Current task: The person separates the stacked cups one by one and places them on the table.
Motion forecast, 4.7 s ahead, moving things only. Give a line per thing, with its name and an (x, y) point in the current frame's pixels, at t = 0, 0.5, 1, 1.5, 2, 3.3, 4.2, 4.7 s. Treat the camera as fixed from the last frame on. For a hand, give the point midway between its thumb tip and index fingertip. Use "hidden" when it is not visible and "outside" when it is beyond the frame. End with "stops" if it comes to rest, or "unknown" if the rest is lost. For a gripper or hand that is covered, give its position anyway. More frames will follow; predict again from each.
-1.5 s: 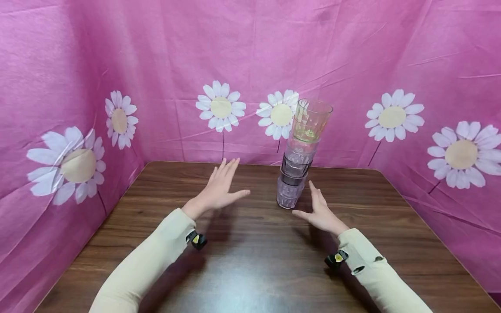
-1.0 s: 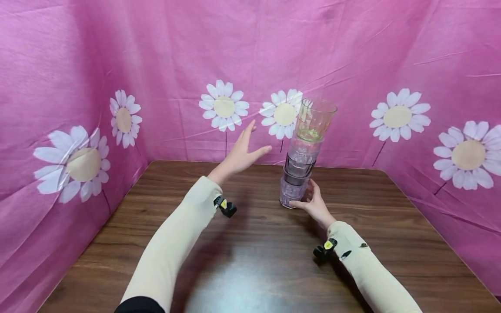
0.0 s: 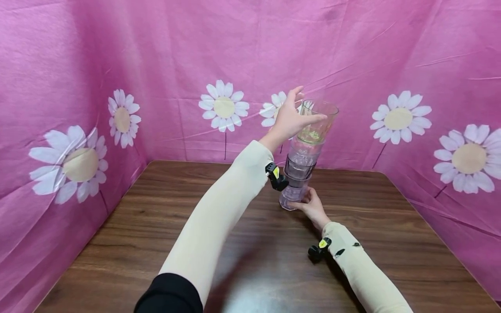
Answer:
green transparent cup: (318, 125) (320, 123) (319, 124) (319, 121) (320, 115) (275, 100) (234, 124) (215, 142)
left hand: (320, 98) (323, 105) (323, 106) (325, 106) (324, 100) (274, 88) (232, 115) (215, 134)

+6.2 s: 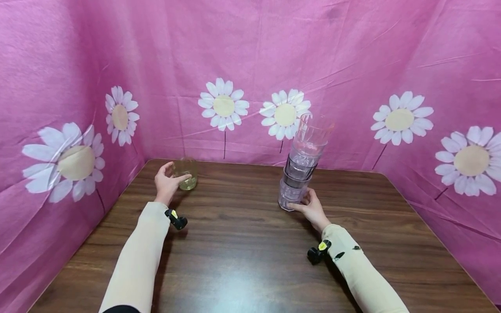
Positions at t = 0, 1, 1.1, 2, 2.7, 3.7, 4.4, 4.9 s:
left hand: (184, 170) (182, 171) (182, 170) (182, 143) (227, 129) (290, 126) (318, 120) (318, 123)

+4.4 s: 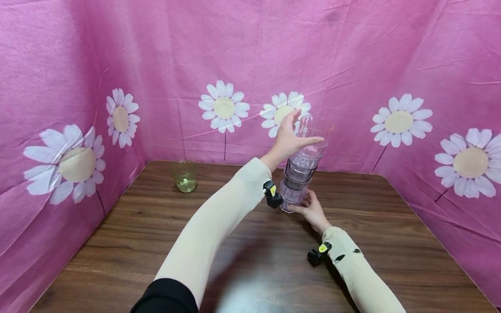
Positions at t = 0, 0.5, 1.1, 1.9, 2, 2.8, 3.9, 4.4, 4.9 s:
pink transparent cup: (314, 136) (314, 135) (314, 135) (314, 125) (314, 122) (282, 114) (244, 151) (233, 166) (223, 174)
left hand: (318, 122) (318, 125) (319, 126) (316, 111) (316, 108) (283, 107) (246, 143) (234, 159) (225, 169)

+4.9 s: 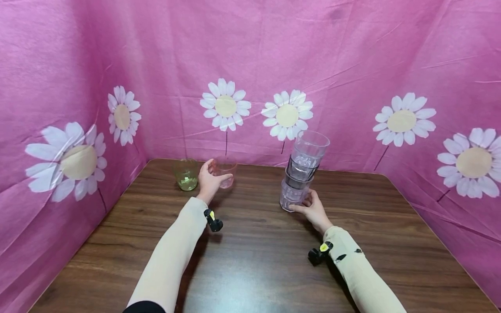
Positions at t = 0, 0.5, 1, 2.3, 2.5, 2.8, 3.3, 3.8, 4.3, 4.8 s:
left hand: (226, 168) (222, 172) (222, 173) (239, 146) (251, 142) (274, 138) (303, 134) (317, 136) stops

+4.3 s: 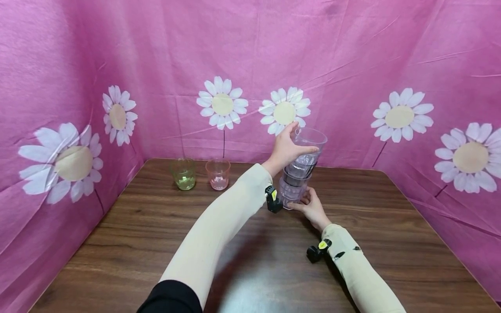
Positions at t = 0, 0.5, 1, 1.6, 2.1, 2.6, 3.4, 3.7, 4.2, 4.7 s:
clear transparent cup: (308, 147) (308, 147) (308, 140) (304, 124) (282, 121) (267, 138) (259, 168) (256, 173) (255, 180) (255, 180)
left hand: (314, 133) (314, 133) (312, 125) (305, 109) (282, 107) (269, 125) (261, 157) (258, 164) (257, 172) (257, 173)

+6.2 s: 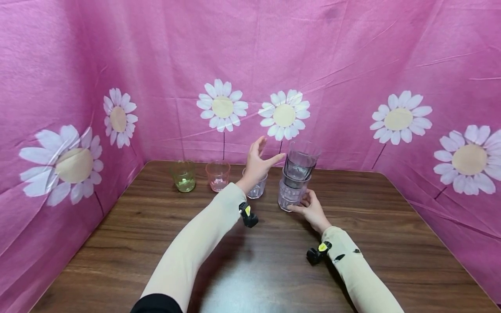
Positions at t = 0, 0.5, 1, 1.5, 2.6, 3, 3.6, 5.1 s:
pale purple transparent cup: (301, 160) (301, 160) (301, 160) (303, 159) (302, 159) (300, 158) (300, 155) (274, 144)
left hand: (279, 145) (305, 142) (310, 146) (308, 147) (307, 147) (305, 146) (304, 141) (275, 133)

